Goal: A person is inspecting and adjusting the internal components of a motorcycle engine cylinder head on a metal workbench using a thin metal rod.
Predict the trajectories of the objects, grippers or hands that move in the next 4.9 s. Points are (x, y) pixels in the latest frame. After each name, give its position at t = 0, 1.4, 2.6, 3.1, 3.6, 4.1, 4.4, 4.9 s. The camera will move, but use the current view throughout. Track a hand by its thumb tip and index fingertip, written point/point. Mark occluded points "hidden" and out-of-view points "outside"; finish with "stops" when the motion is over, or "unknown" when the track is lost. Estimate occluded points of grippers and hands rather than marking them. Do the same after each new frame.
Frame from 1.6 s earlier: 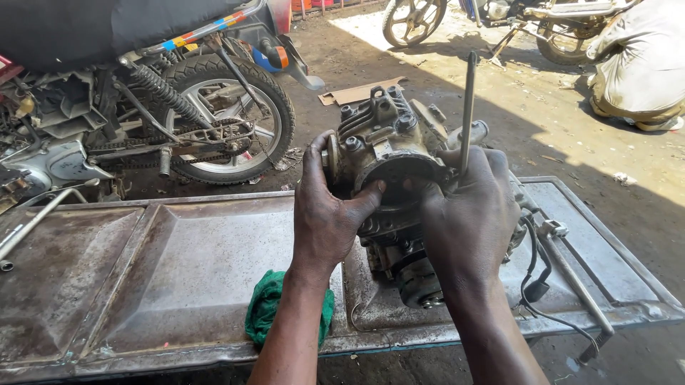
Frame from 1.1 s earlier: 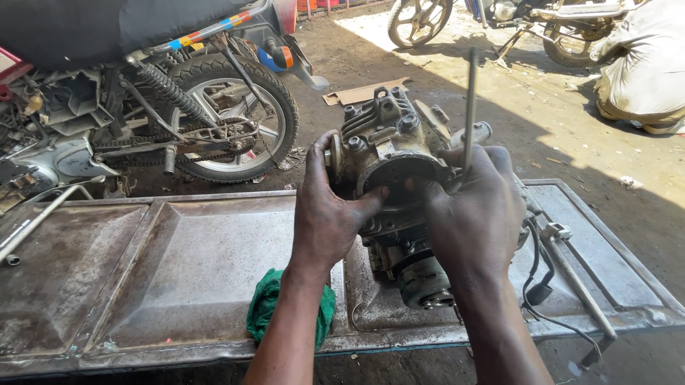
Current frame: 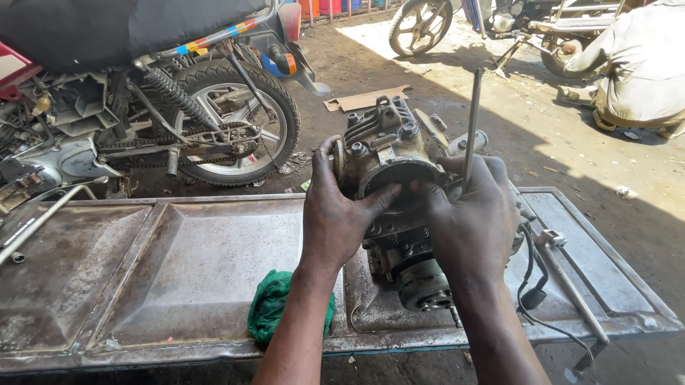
motorcycle engine: (409, 205) (409, 205) (422, 214) (430, 222) (415, 231) (409, 215) (411, 214) (412, 221)
black-handled screwdriver: (468, 171) (417, 301) (543, 280) (540, 274) (539, 275) (526, 257) (531, 260) (534, 267)
left hand: (397, 186)/(341, 138) (378, 216)/(332, 177) (399, 228)/(333, 172) (424, 267)/(342, 188) (419, 257)/(329, 188) (389, 199)/(327, 160) (393, 206)/(326, 160) (378, 203)/(321, 172)
right hand: (422, 182)/(439, 167) (397, 264)/(369, 275) (535, 240)/(521, 238) (536, 234)/(513, 251) (532, 228)/(508, 251) (513, 219)/(495, 237) (516, 222)/(497, 235) (520, 229)/(501, 241)

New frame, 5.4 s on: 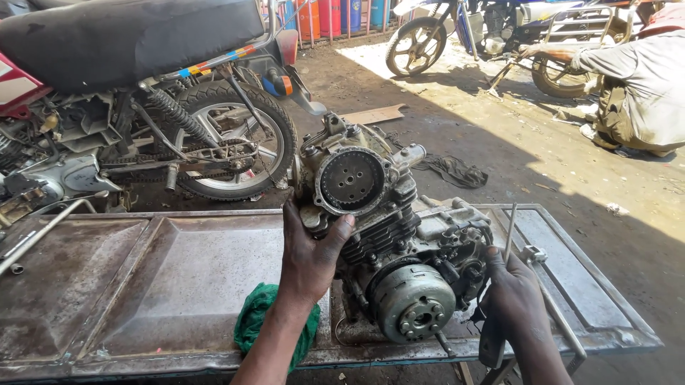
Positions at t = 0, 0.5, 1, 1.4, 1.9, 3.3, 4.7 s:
motorcycle engine: (390, 235) (386, 240) (384, 238) (386, 238) (379, 237) (376, 234) (371, 237)
black-handled screwdriver: (502, 284) (503, 292) (534, 296) (322, 379) (314, 363) (304, 329) (304, 329)
thin bent metal wire: (337, 330) (337, 330) (337, 330) (337, 330) hidden hidden (377, 186)
right hand: (491, 246)/(475, 258) (494, 249)/(479, 266) (532, 250)/(511, 266) (378, 346)/(381, 349) (306, 298)/(307, 291) (385, 271)/(378, 253) (391, 196)/(393, 189)

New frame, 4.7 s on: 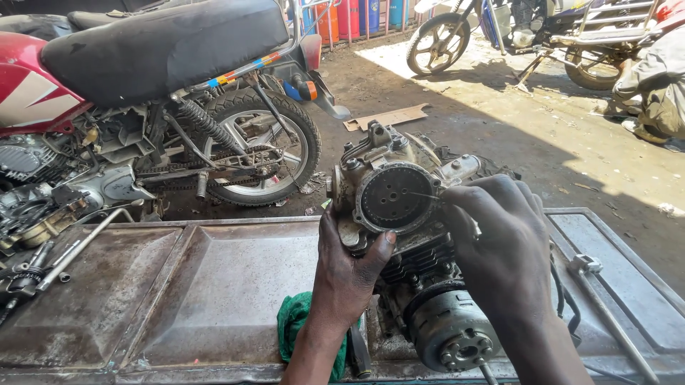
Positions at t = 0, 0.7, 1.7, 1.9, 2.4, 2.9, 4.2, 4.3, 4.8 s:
thin bent metal wire: (430, 197) (408, 204) (408, 199) (402, 199) (388, 201) hidden hidden hidden (386, 205)
left hand: (387, 236)/(347, 196) (392, 217)/(350, 193) (390, 216)/(352, 193) (389, 217)/(354, 193) (388, 217)/(351, 190) (389, 219)/(341, 188) (389, 221)/(330, 196) (389, 219)/(332, 195) (388, 220)/(340, 197)
right hand: (444, 207)/(445, 198) (436, 205)/(428, 205) (424, 232)/(412, 194) (420, 230)/(406, 190) (422, 240)/(394, 202) (420, 224)/(399, 192) (409, 214)/(421, 201) (407, 214)/(419, 203) (395, 216)/(424, 214)

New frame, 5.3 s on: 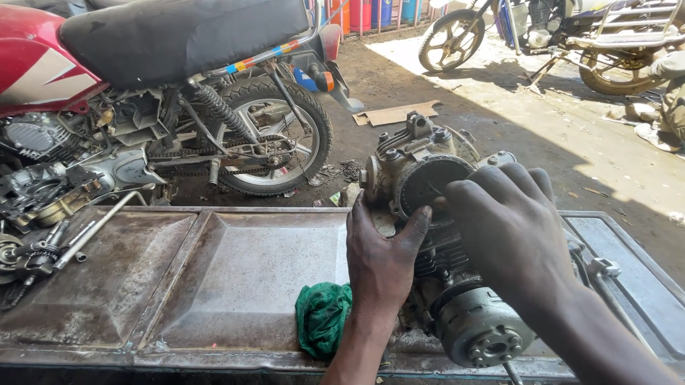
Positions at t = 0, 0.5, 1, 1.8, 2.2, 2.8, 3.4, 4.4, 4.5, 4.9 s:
thin bent metal wire: (436, 189) (444, 195) hidden hidden hidden hidden hidden (522, 178) (516, 182) hidden
left hand: (425, 209)/(364, 186) (427, 211)/(373, 185) (427, 211)/(371, 185) (426, 212)/(370, 186) (425, 211)/(374, 185) (424, 211)/(378, 185) (428, 214)/(374, 189) (424, 212)/(371, 185) stops
right hand: (448, 201)/(451, 206) (456, 201)/(454, 199) (456, 187)/(447, 186) (482, 191)/(452, 198) (461, 196)/(451, 209) (445, 205)/(445, 213) (458, 198)/(447, 211) (538, 178)/(531, 189) (523, 191)/(514, 196) (466, 203)/(463, 209)

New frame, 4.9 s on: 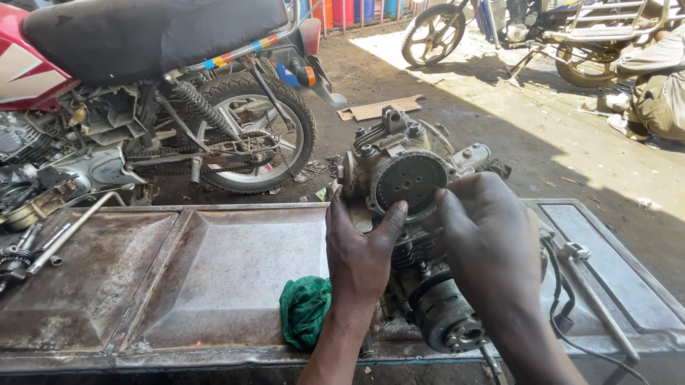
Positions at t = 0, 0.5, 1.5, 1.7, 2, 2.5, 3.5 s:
left hand: (399, 205)/(349, 177) (398, 205)/(355, 179) (393, 193)/(352, 179) (397, 192)/(353, 179) (389, 205)/(359, 179) stops
right hand: (440, 196)/(437, 201) (434, 187)/(437, 188) (428, 190)/(424, 182) (424, 197)/(428, 184) (421, 206)/(431, 198) (425, 198)/(422, 204) (435, 214)/(438, 220)

